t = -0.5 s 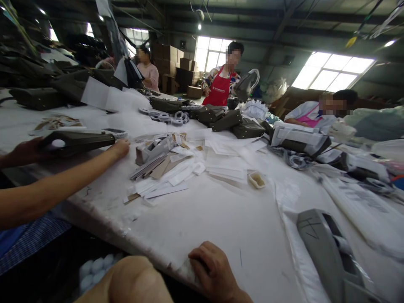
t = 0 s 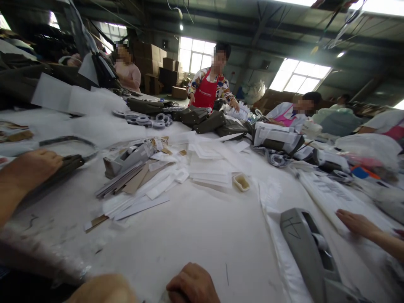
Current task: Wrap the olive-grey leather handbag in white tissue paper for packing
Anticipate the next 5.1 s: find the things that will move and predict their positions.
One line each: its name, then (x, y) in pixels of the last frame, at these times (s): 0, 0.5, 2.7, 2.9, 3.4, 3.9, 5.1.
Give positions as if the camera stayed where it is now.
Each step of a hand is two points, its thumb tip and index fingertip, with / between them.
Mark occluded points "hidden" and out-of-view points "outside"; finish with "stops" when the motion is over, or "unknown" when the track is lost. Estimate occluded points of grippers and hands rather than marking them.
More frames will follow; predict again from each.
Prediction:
olive-grey leather handbag: (232, 129) (232, 129) (250, 128) (273, 114) (209, 237) (218, 259) (216, 260)
right hand: (169, 294)/(168, 294) (202, 211)/(198, 217) (256, 132)/(259, 135) (281, 119)/(286, 126) (259, 285)/(228, 260) outside/(232, 262) (234, 288)/(212, 259)

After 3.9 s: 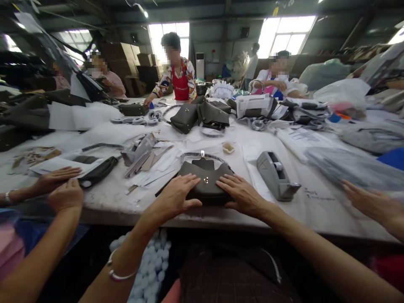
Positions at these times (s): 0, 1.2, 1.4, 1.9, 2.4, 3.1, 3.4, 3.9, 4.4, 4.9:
olive-grey leather handbag: (206, 183) (208, 188) (207, 188) (205, 191) (208, 189) (207, 190) (204, 195) (209, 191) (204, 189) (209, 187)
large white tissue sheet: hidden hidden hidden hidden hidden (204, 141) (201, 185) (210, 193) (211, 182) (211, 187)
left hand: (198, 199)/(200, 180) (194, 206)/(203, 193) (210, 214)/(212, 194) (220, 225)/(219, 195) (217, 215)/(214, 199) (217, 215)/(215, 198) (214, 214)/(215, 200) (207, 215)/(214, 204) (210, 211)/(216, 199) (206, 214)/(212, 207)
right hand: (228, 203)/(216, 184) (222, 201)/(207, 190) (216, 215)/(207, 189) (203, 188)/(198, 183) (204, 149)/(201, 148) (213, 134)/(212, 133) (234, 177)/(229, 184) (222, 225)/(202, 199) (220, 192)/(207, 184) (215, 203)/(207, 193)

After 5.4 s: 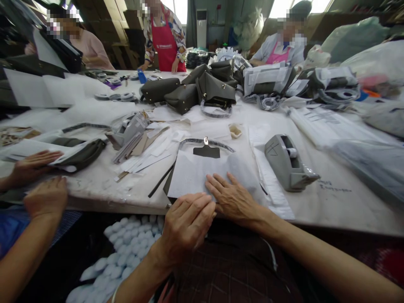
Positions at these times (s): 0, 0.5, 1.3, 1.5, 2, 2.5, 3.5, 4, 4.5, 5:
left hand: (209, 210)/(217, 204) (204, 186)/(206, 184) (203, 187)/(208, 186) (202, 186)/(206, 188) (203, 187)/(207, 182) (203, 188)/(205, 189) (205, 193)/(210, 192) (200, 191)/(204, 191) (204, 170)/(209, 168) (205, 173)/(209, 170)
right hand: (209, 207)/(205, 186) (215, 184)/(209, 180) (212, 184)/(210, 187) (214, 184)/(214, 189) (211, 181)/(208, 182) (210, 184)/(210, 186) (209, 179)/(209, 182) (208, 180)/(206, 182) (206, 185)/(205, 184) (211, 171)/(207, 172)

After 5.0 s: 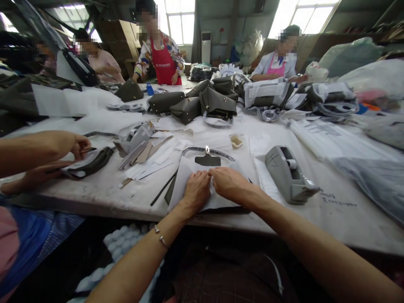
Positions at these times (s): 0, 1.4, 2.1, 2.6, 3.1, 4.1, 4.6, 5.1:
large white tissue sheet: (210, 185) (210, 193) stops
left hand: (206, 182)/(210, 179) (203, 174)/(199, 176) (200, 171)/(197, 175) (190, 174)/(194, 174) (196, 177)/(204, 181) (209, 212)/(215, 198) (215, 215)/(216, 201) (214, 217)/(215, 203)
right hand: (213, 180)/(209, 181) (207, 171)/(213, 176) (215, 158)/(218, 153) (212, 163)/(215, 175) (204, 179)/(213, 178) (204, 178)/(212, 177) (210, 189)/(208, 192) (211, 195)/(208, 198)

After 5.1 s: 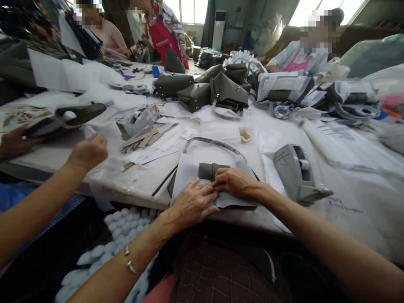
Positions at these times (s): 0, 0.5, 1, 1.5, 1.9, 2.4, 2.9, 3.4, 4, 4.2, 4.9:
olive-grey leather handbag: (213, 184) (214, 184) (214, 182) (213, 180) (211, 183) (208, 182) (200, 177) (201, 175) (207, 172) (209, 171) (213, 168)
large white tissue sheet: (213, 187) (213, 187) (215, 186) (213, 184) (211, 187) (207, 182) (198, 175) (199, 173) (202, 171) (202, 170) (210, 168)
left hand: (217, 210)/(219, 197) (219, 210)/(219, 197) (226, 212)/(223, 195) (220, 203)/(220, 193) (216, 196)/(219, 194) (219, 195)/(220, 196) unknown
right hand: (215, 188)/(211, 191) (214, 188)/(215, 190) (236, 146)/(234, 146) (247, 139)/(247, 137) (208, 138)/(211, 138) (187, 172)/(188, 178) (194, 178)/(188, 172) (193, 175)/(188, 171) (195, 177)/(190, 174) (195, 175)/(189, 174) (192, 169)/(190, 172)

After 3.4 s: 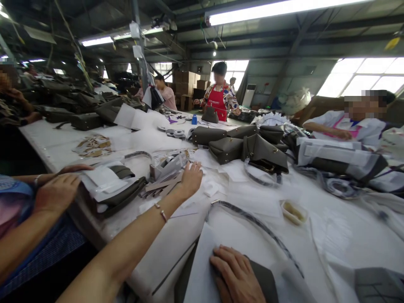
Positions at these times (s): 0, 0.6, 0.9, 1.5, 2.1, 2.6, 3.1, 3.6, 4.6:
olive-grey leather handbag: (230, 278) (237, 269) (240, 269) (247, 267) (249, 264) (250, 266) (251, 283) (252, 302) outside
large white tissue sheet: (227, 272) (229, 264) (230, 263) (242, 265) (244, 262) (247, 266) (274, 296) outside outside
folded white paper strip: hidden hidden hidden hidden hidden hidden hidden (250, 209) outside
stack of white tissue sheets: (254, 199) (254, 199) (254, 199) (254, 191) (266, 163) (266, 175) (266, 187) (259, 198) (259, 198)
left hand: (199, 177)/(203, 173) (197, 163)/(196, 162) (202, 162)/(203, 162) (239, 175)/(234, 178) (256, 162)/(256, 163) unknown
right hand: (217, 270)/(211, 260) (219, 272)/(211, 261) (219, 269)/(210, 261) (216, 257)/(212, 260) (224, 255)/(216, 255) (222, 259)/(215, 256) (204, 264)/(202, 256) (221, 275)/(216, 263) outside

